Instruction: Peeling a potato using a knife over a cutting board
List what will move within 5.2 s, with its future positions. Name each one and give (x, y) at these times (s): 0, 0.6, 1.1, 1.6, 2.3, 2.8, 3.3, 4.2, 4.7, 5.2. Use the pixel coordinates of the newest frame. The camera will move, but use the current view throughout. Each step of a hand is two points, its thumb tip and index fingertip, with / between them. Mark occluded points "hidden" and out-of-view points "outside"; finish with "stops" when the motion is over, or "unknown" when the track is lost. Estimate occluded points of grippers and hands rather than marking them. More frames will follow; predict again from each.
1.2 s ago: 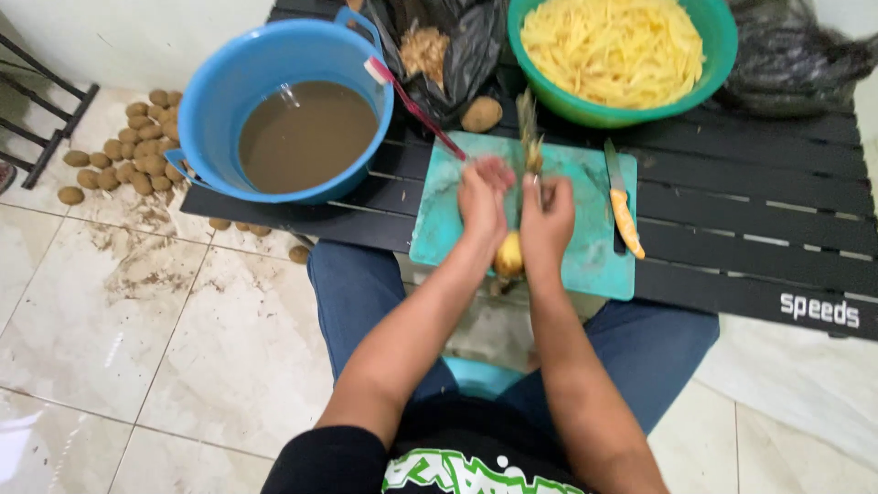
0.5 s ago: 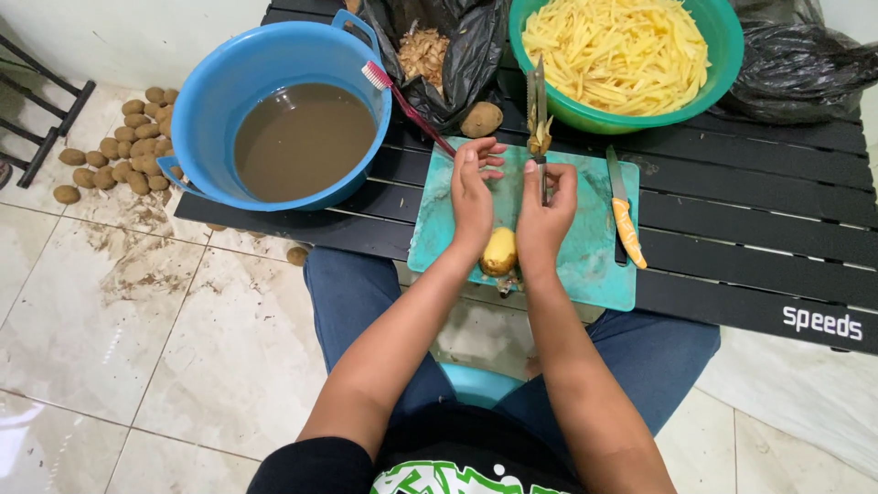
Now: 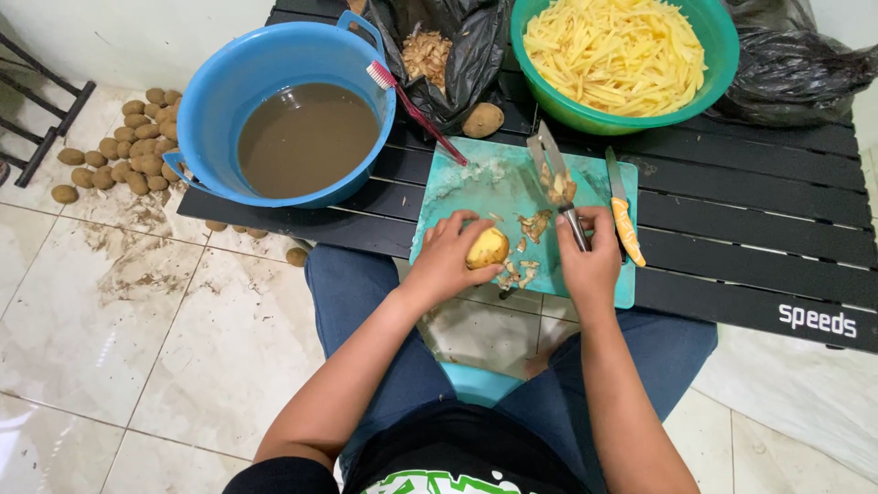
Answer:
partly peeled potato: (487, 248) (457, 212) (458, 208) (452, 206) stops
steel knife with wide blade: (560, 192) (573, 213) (611, 203) (588, 226) (596, 230) (580, 245) (551, 256) (495, 273) (533, 245) (586, 247)
pile of potato peels: (527, 250) (527, 250) (527, 250) (531, 247) (529, 232) (529, 232) (529, 232) (529, 232) (545, 227) (540, 228)
left hand: (498, 274)/(492, 224) (465, 234)/(454, 197) (464, 227)/(454, 191) (518, 292)/(523, 239) (528, 222)/(529, 204) (529, 206)/(502, 224) (471, 220)/(489, 216) (462, 184)/(464, 179) (456, 191)/(458, 187) (503, 225)/(509, 215)
right hand: (562, 220)/(574, 216) (590, 249)/(591, 224) (613, 249)/(627, 228) (599, 268)/(608, 244) (602, 273)/(610, 254) (593, 284)/(598, 263) (558, 293)/(566, 271) (505, 307)/(507, 291) (536, 279)/(537, 268) (591, 284)/(595, 270)

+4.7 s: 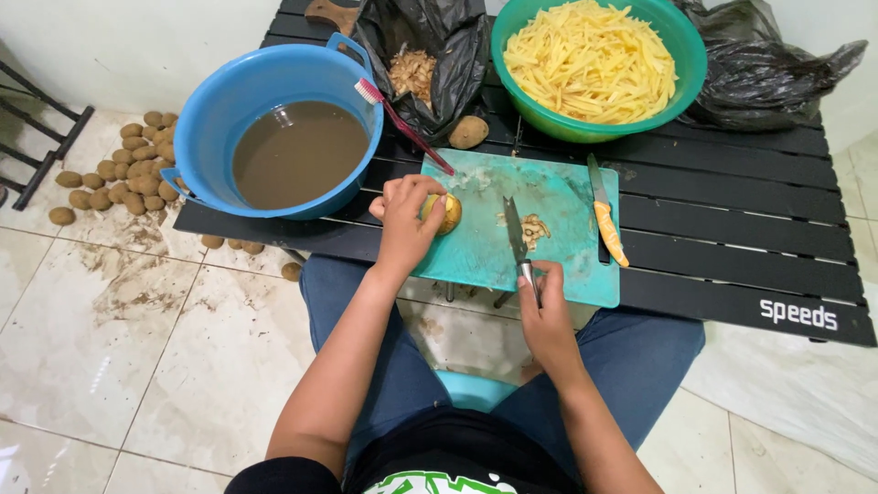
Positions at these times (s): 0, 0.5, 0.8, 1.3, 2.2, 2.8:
steel knife with wide blade: (520, 248) (571, 249) (568, 261) (524, 255) (454, 33) (468, 73)
pile of potato peels: (531, 231) (526, 232) (526, 232) (518, 232) (439, 8) hidden
left hand: (444, 199)/(446, 195) (491, 230)/(496, 220) (530, 271)/(503, 213) (533, 266)/(510, 214) (460, 44)/outside (397, 48)/(417, 34)
right hand: (524, 281)/(525, 271) (578, 285)/(581, 272) (571, 297)/(573, 289) (527, 285)/(527, 281) (458, 79)/(469, 78) (482, 91)/(490, 103)

